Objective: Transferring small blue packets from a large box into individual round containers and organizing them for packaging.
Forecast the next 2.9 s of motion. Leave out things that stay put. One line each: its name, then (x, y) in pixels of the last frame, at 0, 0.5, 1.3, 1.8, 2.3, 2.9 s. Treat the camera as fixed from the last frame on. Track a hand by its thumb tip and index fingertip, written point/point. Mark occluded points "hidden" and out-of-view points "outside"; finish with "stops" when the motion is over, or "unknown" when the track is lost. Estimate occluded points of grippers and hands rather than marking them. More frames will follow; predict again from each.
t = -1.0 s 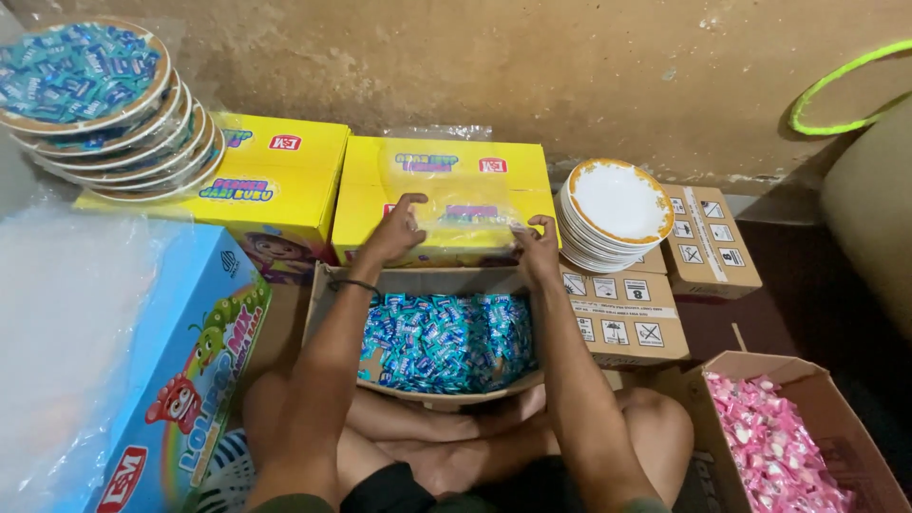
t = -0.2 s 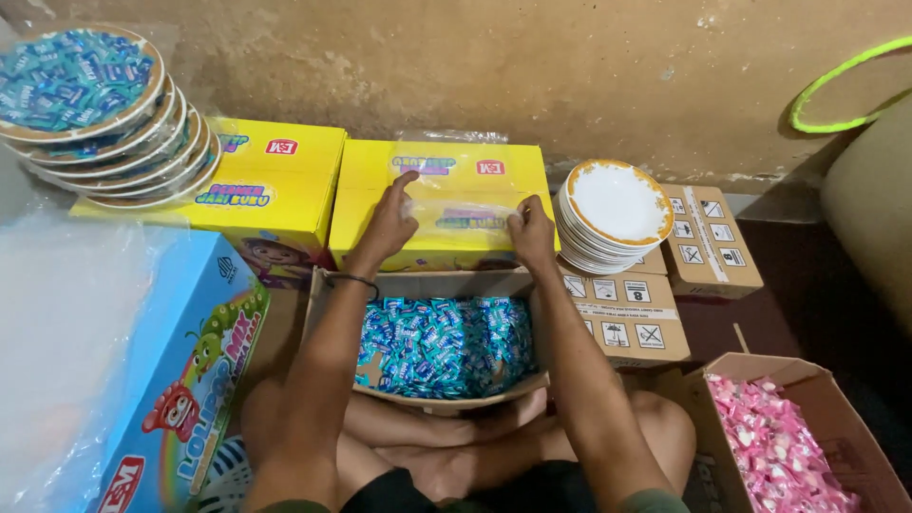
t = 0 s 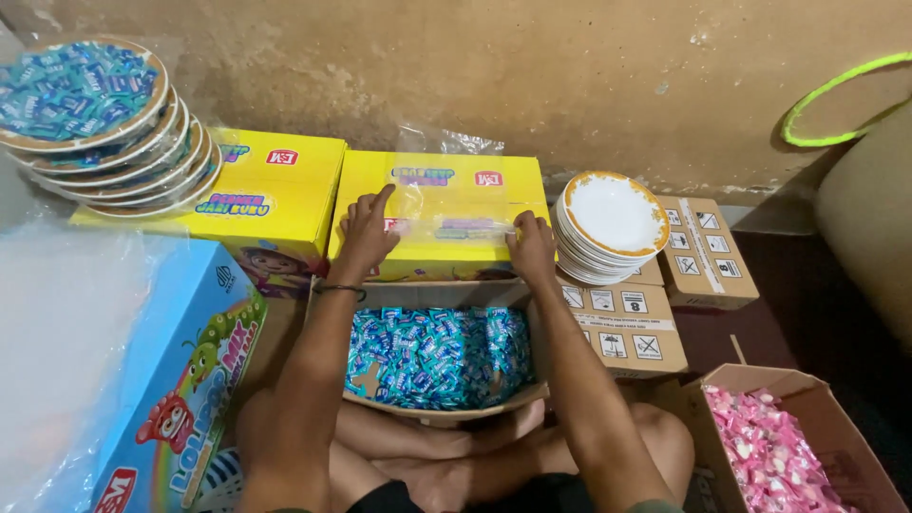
left hand: (393, 235)/(392, 187) (397, 234)/(389, 194) (585, 225)/(574, 186) (580, 229)/(577, 197) (585, 225)/(586, 189) (574, 229)/(563, 185)
right hand: (510, 235)/(516, 226) (494, 244)/(504, 220) (633, 229)/(670, 219) (633, 249)/(661, 248) (640, 248)/(662, 244) (654, 240)/(686, 222)

